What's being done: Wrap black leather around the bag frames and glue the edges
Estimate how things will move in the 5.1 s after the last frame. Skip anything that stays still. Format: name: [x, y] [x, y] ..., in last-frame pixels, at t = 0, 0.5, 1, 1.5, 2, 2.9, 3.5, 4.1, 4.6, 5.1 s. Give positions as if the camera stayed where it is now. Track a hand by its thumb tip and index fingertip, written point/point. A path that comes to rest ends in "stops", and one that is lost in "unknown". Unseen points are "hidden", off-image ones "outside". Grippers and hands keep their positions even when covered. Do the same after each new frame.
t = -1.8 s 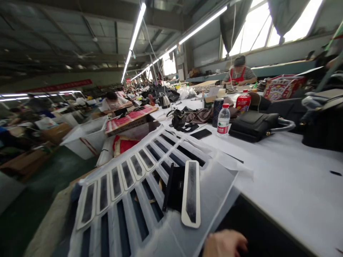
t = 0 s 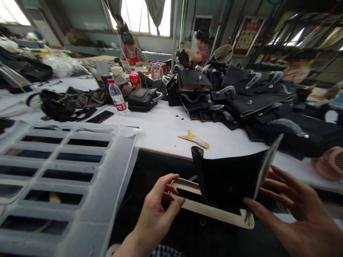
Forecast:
cream-edged base panel with black divider: [244, 178] [242, 181] [242, 181] [223, 188] [216, 184] [206, 198] [205, 199] [207, 196] [210, 199] [210, 200]
black leather bag body with handle: [209, 216] [217, 220] [214, 220] [209, 220] [205, 217] [200, 217] [199, 217] [200, 213] [199, 216] [198, 217]
left hand: [179, 196]/[177, 176] [198, 188]/[197, 171] [194, 185]/[194, 183] [179, 189]/[178, 175] [176, 194]/[174, 182] [176, 199]/[173, 180] [170, 195]/[174, 179] [173, 195]/[176, 178] [173, 196]/[176, 178] [166, 182]/[176, 177]
right hand: [250, 199]/[274, 168] [248, 198]/[267, 169] [248, 198]/[265, 169] [233, 200]/[231, 176] [229, 198]/[221, 175] [216, 212]/[198, 189] [218, 223]/[198, 187] [205, 196]/[197, 185] stops

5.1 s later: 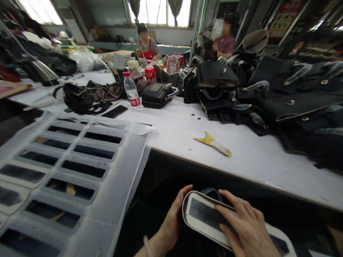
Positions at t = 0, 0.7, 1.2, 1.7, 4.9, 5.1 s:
black leather bag body with handle: [217, 247] [211, 243] [218, 249] [227, 256] [228, 255] outside
right hand: [228, 221]/[216, 206] [205, 215]/[199, 195] [202, 216]/[192, 197] [205, 219]/[195, 197] outside/[263, 246] outside

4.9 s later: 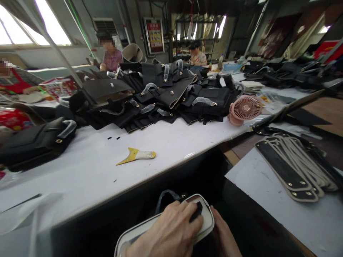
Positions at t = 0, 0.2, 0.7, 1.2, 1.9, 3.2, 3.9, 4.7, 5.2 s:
black leather bag body with handle: [185, 248] [189, 250] [182, 254] [184, 252] [185, 253] outside [170, 256] [183, 255] [181, 256]
left hand: [197, 240]/[204, 227] [192, 218]/[198, 216] [196, 196]/[202, 198] [198, 196]/[203, 200] [198, 197]/[200, 203] [144, 228]/[144, 205] [151, 234]/[160, 220] [182, 237]/[190, 227] [199, 197]/[201, 202]
right hand: [212, 208]/[203, 206] [220, 214]/[212, 207] [206, 215]/[207, 204] [209, 213]/[206, 207] [207, 213]/[207, 203] [172, 201]/[180, 210] [170, 191]/[176, 201] [205, 210]/[206, 202] [204, 213]/[206, 205]

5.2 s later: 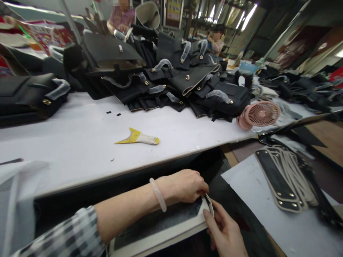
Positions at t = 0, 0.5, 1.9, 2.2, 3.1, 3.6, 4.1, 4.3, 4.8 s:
black leather bag body with handle: [177, 246] [178, 245] [180, 245] [179, 246] [182, 241] [181, 243] [184, 243] [185, 244] [186, 242]
left hand: [202, 194]/[203, 198] [203, 195]/[205, 200] [200, 198]/[207, 198] [200, 195]/[207, 198] [199, 193]/[205, 198] [199, 195]/[199, 201] [201, 197]/[205, 203] [202, 201]/[208, 202] [200, 199]/[210, 204]
right hand: [206, 209]/[203, 200] [208, 211]/[204, 200] [211, 211]/[204, 217] [209, 207]/[205, 222] [207, 214]/[206, 203] [211, 218]/[210, 207] unknown

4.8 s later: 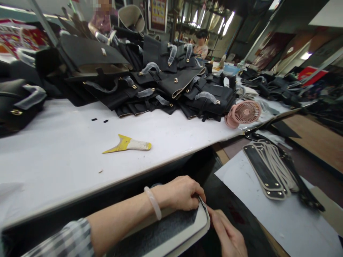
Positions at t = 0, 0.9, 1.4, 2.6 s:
black leather bag body with handle: [185, 248] [182, 251] [176, 254] [178, 251]
left hand: [196, 201]/[206, 205] [195, 204]/[200, 201] [193, 202]/[199, 199] [199, 198]/[199, 196]
right hand: [210, 213]/[202, 207] [201, 202]/[193, 199] [195, 198]/[193, 199] [199, 200]/[190, 197]

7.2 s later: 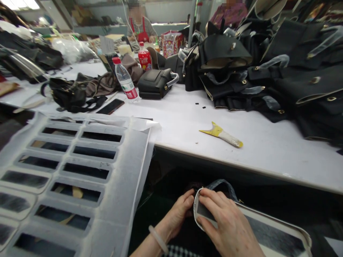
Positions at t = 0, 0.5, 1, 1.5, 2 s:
black leather bag body with handle: [225, 241] [226, 243] [228, 242] [230, 244] [235, 236]
left hand: [192, 196]/[197, 191] [193, 197]/[197, 191] [197, 200]/[201, 193] [204, 205]/[208, 200] [204, 198]/[208, 194]

